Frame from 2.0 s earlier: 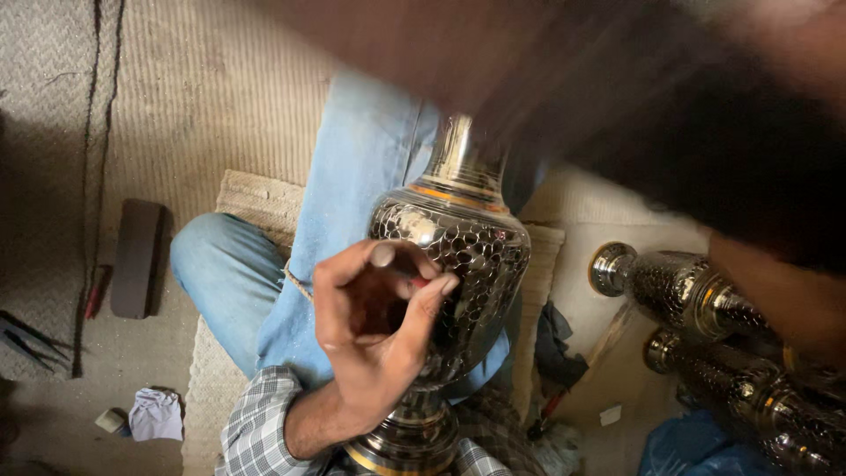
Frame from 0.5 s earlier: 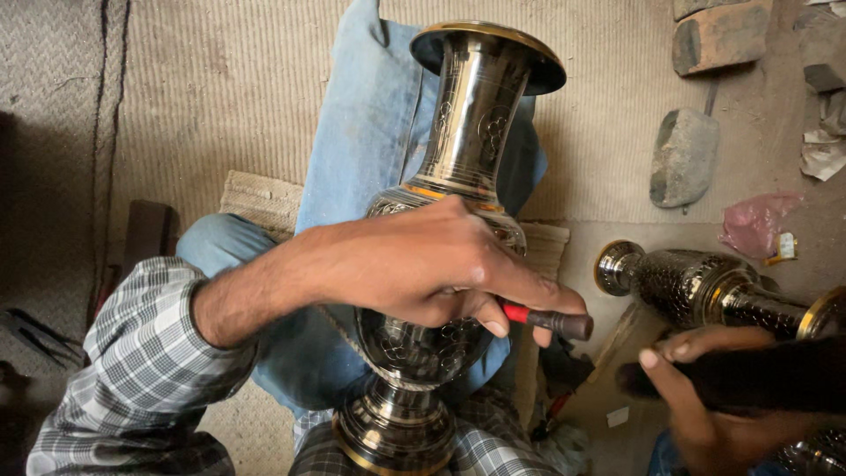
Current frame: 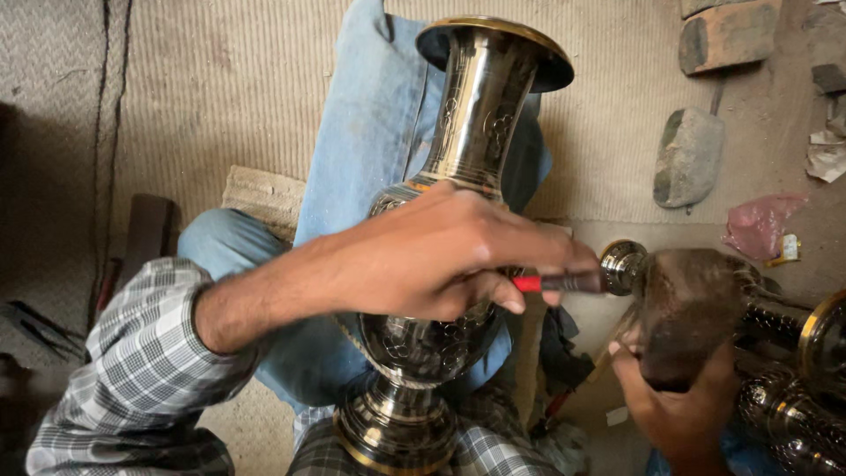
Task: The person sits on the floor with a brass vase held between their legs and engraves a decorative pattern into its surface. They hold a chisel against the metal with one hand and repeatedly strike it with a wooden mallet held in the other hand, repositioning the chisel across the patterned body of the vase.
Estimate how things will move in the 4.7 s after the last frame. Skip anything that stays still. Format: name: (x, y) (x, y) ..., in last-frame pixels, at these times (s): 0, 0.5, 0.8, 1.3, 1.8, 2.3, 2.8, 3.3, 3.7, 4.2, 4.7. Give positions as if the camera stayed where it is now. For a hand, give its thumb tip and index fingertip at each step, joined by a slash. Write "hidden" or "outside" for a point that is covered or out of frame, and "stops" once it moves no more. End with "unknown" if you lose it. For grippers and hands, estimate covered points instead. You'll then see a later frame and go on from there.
chisel with red band: (545, 283) (546, 316) (540, 280) (449, 252) (431, 262) (402, 262) (489, 246) (520, 246) (548, 278) (488, 238) (544, 269)
dark wooden mallet: (690, 315) (667, 344) (737, 257) (602, 210) (561, 208) (521, 158) (605, 210) (642, 242) (715, 299) (765, 174) (658, 245)
left hand: (517, 296)/(589, 269) (496, 315)/(588, 315) (481, 281)/(579, 251) (458, 262)/(449, 199) (449, 271)/(420, 227) (441, 274)/(381, 243) (487, 270)/(497, 205) (502, 271)/(543, 214) (472, 280)/(581, 250) (493, 258)/(494, 201) (466, 285)/(564, 236)
right hand: (620, 346)/(667, 310) (624, 368)/(664, 333) (639, 333)/(665, 306) (668, 268)/(659, 205) (695, 248)/(626, 171) (681, 217)/(622, 154) (689, 280)/(666, 190) (648, 326)/(682, 234) (661, 340)/(662, 310) (675, 289)/(689, 262) (650, 325)/(679, 285)

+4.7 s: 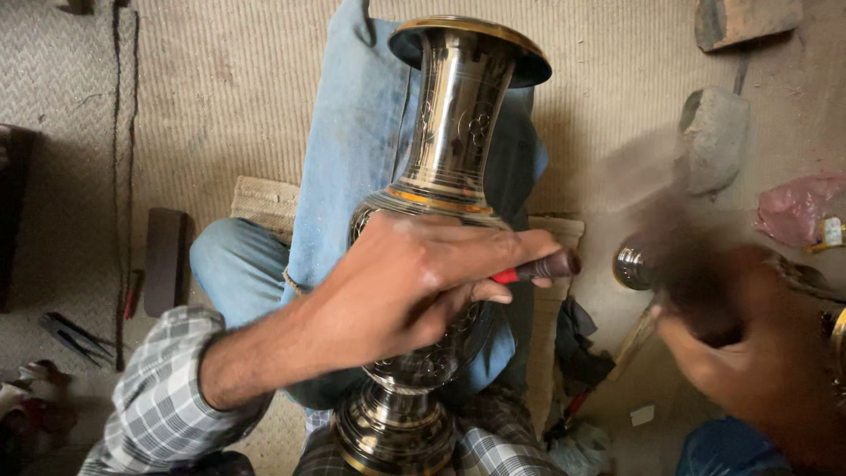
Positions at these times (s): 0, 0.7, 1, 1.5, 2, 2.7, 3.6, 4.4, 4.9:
chisel with red band: (526, 271) (528, 240) (557, 282) (551, 279) (519, 253) (521, 258) (493, 250) (557, 293) (556, 318)
dark wooden mallet: (668, 238) (697, 264) (639, 301) (715, 262) (702, 253) (637, 259) (778, 143) (642, 291) (670, 344)
left hand: (450, 289)/(543, 237) (498, 255)/(561, 204) (516, 297)/(603, 272) (502, 285)/(583, 254) (482, 278)/(536, 216) (487, 265)/(557, 230) (482, 267)/(495, 215) (474, 300)/(587, 271) (511, 326)/(600, 325)
right hand: (661, 323)/(690, 280) (614, 324)/(663, 285) (581, 340)/(640, 303) (639, 321)/(681, 282) (674, 302)/(693, 286) (625, 321)/(682, 250) (725, 240)/(747, 229) (618, 333)/(652, 295) (567, 351)/(625, 342)

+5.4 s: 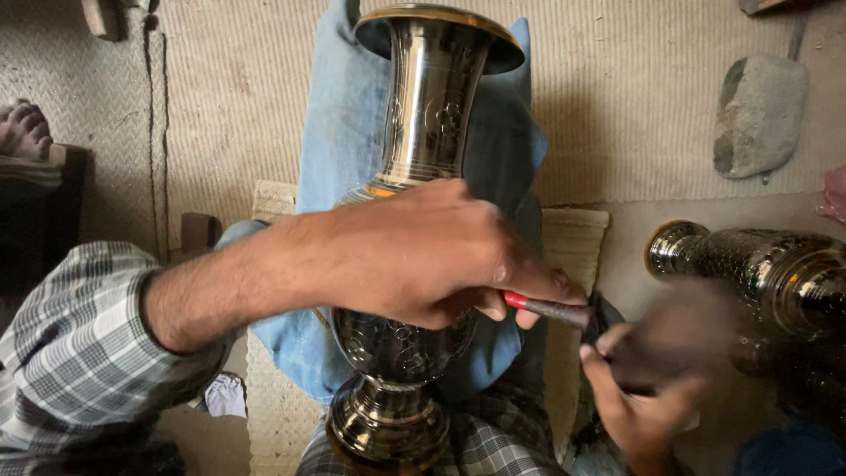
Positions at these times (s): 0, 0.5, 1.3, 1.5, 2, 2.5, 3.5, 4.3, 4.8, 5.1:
chisel with red band: (542, 308) (550, 292) (526, 240) (532, 252) (545, 301) (548, 296) (471, 256) (358, 272) (362, 373) (371, 350)
dark wooden mallet: (671, 337) (643, 319) (713, 277) (742, 291) (656, 341) (744, 389) (672, 334) (665, 302) (561, 284) (556, 292)
engraved brass vase: (412, 242) (412, 242) (412, 242) (412, 242) (412, 242) (412, 242) (412, 242) (412, 242) (405, 234) (392, 232)
left hand: (492, 314)/(590, 308) (501, 302)/(594, 290) (483, 262)/(559, 215) (475, 267)/(544, 233) (502, 308)/(586, 302) (500, 305)/(597, 295) (465, 291)/(497, 229) (385, 310)/(356, 276) (398, 395)/(392, 372) (367, 374)/(384, 344)
right hand: (595, 344)/(623, 336) (573, 353)/(637, 322) (617, 321)/(699, 280) (631, 323)/(718, 284) (582, 350)/(648, 317) (613, 342)/(757, 359) (545, 387)/(608, 344) (566, 348)/(603, 316) (551, 304)/(577, 270) (530, 314)/(568, 273)

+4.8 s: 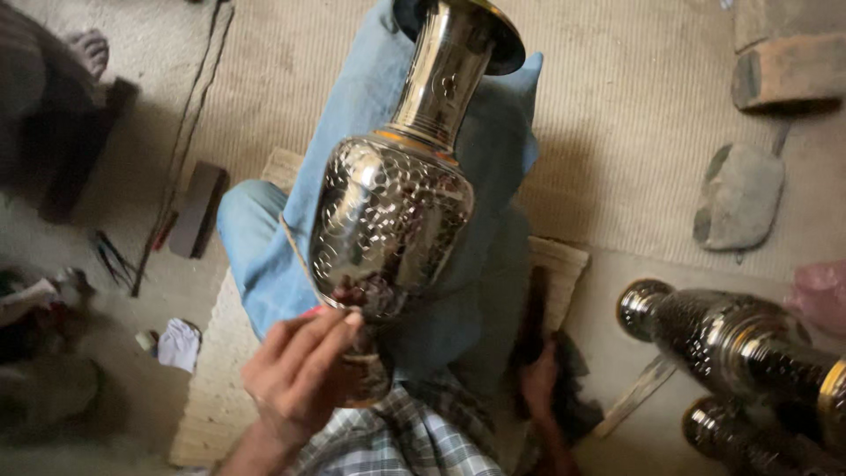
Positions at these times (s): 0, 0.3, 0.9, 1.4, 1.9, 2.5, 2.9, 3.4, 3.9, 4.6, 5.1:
chisel with red band: (319, 312) (333, 296) (344, 290) (331, 298) (277, 286) (287, 275) (280, 284) (343, 219) (393, 191) (403, 204) (439, 195)
dark wooden mallet: (533, 315) (526, 319) (533, 320) (532, 324) (486, 339) (423, 340) (403, 352) (551, 323) (660, 185) (610, 153) (561, 183)
left hand: (347, 347)/(347, 315) (323, 321)/(346, 289) (333, 316)/(350, 288) (330, 297)/(322, 286) (301, 295)/(272, 266) (310, 290)/(289, 259) (302, 295)/(282, 264) (366, 242)/(339, 203) (417, 214)/(381, 165) (419, 220)/(416, 182) (444, 208)/(440, 160)
right hand: (519, 332)/(551, 304) (497, 335)/(541, 304) (511, 341)/(545, 301) (508, 328)/(551, 297) (433, 380)/(445, 353) (404, 380)/(435, 344) (398, 392)/(422, 349) (489, 326)/(517, 312) (586, 287)/(630, 246) (643, 280)/(677, 181) (645, 282)/(637, 178)

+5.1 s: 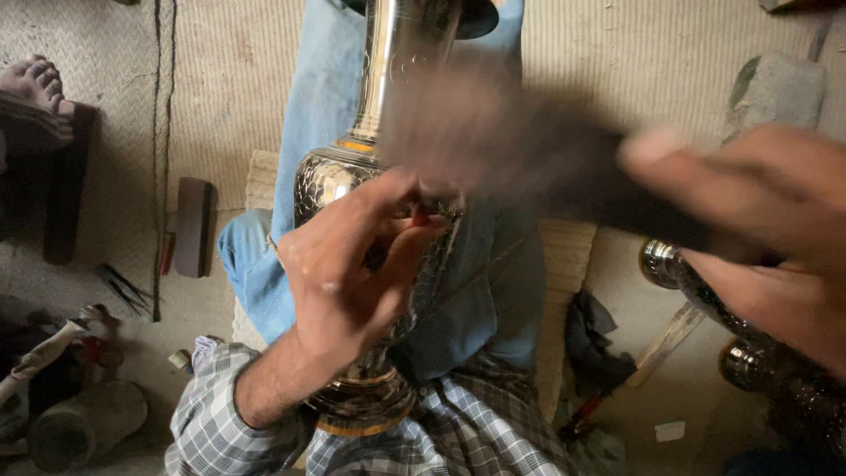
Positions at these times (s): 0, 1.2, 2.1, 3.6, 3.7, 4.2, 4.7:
chisel with red band: (422, 208) (508, 239) (428, 208) (420, 223) (433, 214) (418, 216) (438, 225)
dark wooden mallet: (562, 159) (661, 244) (630, 220) (567, 186) (613, 158) (607, 183) (563, 178)
left hand: (430, 219)/(415, 170) (478, 263)/(543, 214) (424, 224)/(422, 170) (419, 230)/(410, 186) (430, 225)/(436, 181) (424, 234)/(416, 188) (427, 233)/(446, 198)
right hand: (669, 255)/(649, 148) (579, 316)/(604, 289) (605, 277)/(682, 222) (673, 270)/(675, 162) (671, 283)/(655, 183) (652, 271)/(681, 184) (628, 269)/(633, 180)

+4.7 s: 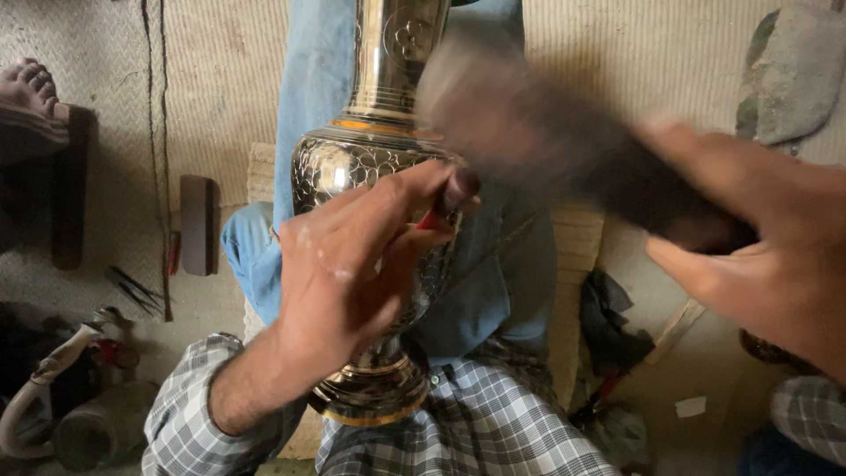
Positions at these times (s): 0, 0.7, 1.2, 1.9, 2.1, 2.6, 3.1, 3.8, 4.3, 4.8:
chisel with red band: (446, 204) (419, 201) (455, 215) (524, 275) (422, 201) (416, 222) (461, 219) (519, 276) (510, 311) (487, 220)
dark wooden mallet: (575, 148) (563, 140) (721, 165) (600, 283) (630, 250) (803, 168) (605, 202) (677, 311) (581, 325) (722, 240)
left hand: (434, 213)/(453, 173) (415, 224)/(406, 176) (445, 215)/(472, 184) (463, 242)/(569, 266) (430, 218)/(435, 132) (419, 235)/(408, 186) (427, 231)/(485, 182) (479, 286)/(562, 270) (471, 315)/(552, 313) (432, 248)/(506, 179)
right hand: (648, 241)/(652, 145) (684, 228)/(650, 122) (657, 261)/(675, 179) (559, 318)/(618, 281) (587, 294)/(666, 245) (672, 244)/(686, 229) (672, 283)/(693, 178) (565, 324)/(617, 300) (545, 332)/(584, 312) (609, 290)/(701, 246)

